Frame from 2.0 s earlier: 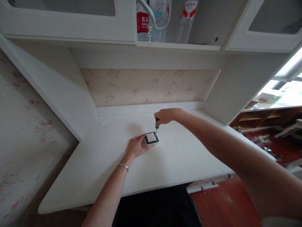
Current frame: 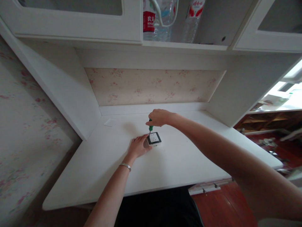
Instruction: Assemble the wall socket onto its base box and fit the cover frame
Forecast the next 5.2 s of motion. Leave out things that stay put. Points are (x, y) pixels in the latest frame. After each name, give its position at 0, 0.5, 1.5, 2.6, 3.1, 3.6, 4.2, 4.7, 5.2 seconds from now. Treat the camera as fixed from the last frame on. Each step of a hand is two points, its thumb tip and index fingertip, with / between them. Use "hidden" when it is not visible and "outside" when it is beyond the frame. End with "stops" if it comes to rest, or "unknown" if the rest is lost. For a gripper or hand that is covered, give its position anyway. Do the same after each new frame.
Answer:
green-handled screwdriver: (151, 127) (150, 127) (150, 127) (151, 125) (178, 134) (174, 142) (174, 147) stops
white square cover frame: (108, 122) (108, 122) (108, 122) (108, 122) (108, 122) (108, 122) (110, 124) (140, 136) (159, 152)
left hand: (151, 147)/(149, 135) (151, 147)/(149, 135) (151, 147)/(149, 135) (152, 148)/(148, 135) (125, 130)/(124, 127) (117, 128)/(116, 126) (110, 127)/(110, 127) (132, 132)/(134, 132) (153, 145)/(153, 145)
right hand: (147, 124)/(154, 122) (147, 123)/(154, 123) (148, 127)/(151, 121) (147, 119)/(153, 117) (183, 136)/(181, 138) (177, 150)/(177, 145) (181, 148)/(178, 146) (177, 150)/(176, 148) (158, 165)/(164, 147)

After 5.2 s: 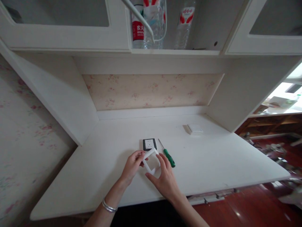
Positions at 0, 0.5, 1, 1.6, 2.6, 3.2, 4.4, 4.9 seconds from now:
white square cover frame: (151, 161) (151, 148) (150, 145) stops
left hand: (144, 153)/(146, 153) (144, 155)/(142, 148) (146, 154)/(144, 138) stops
right hand: (150, 174)/(157, 155) (157, 158)/(152, 141) (155, 152)/(149, 138) (154, 152)/(148, 138) (154, 152)/(148, 138) (154, 153)/(148, 138) (154, 153)/(147, 139) (148, 148)/(149, 136)

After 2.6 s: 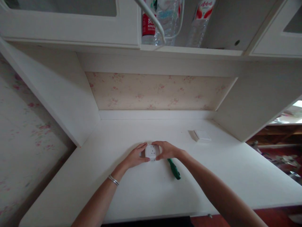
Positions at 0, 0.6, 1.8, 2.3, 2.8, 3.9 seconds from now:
wall socket with base box: (152, 151) (152, 151) (152, 151) (152, 151) (152, 151) (207, 147)
white square cover frame: (152, 151) (152, 151) (152, 152) (151, 150) (150, 150) (207, 146)
left hand: (149, 160)/(148, 145) (150, 160)/(149, 145) (150, 161)/(147, 144) (150, 162)/(147, 145) (149, 166)/(146, 144) (180, 176)/(180, 163)
right hand: (157, 161)/(152, 144) (157, 161)/(151, 144) (158, 162)/(150, 145) (151, 156)/(153, 142) (147, 159)/(152, 143) (202, 151)/(209, 141)

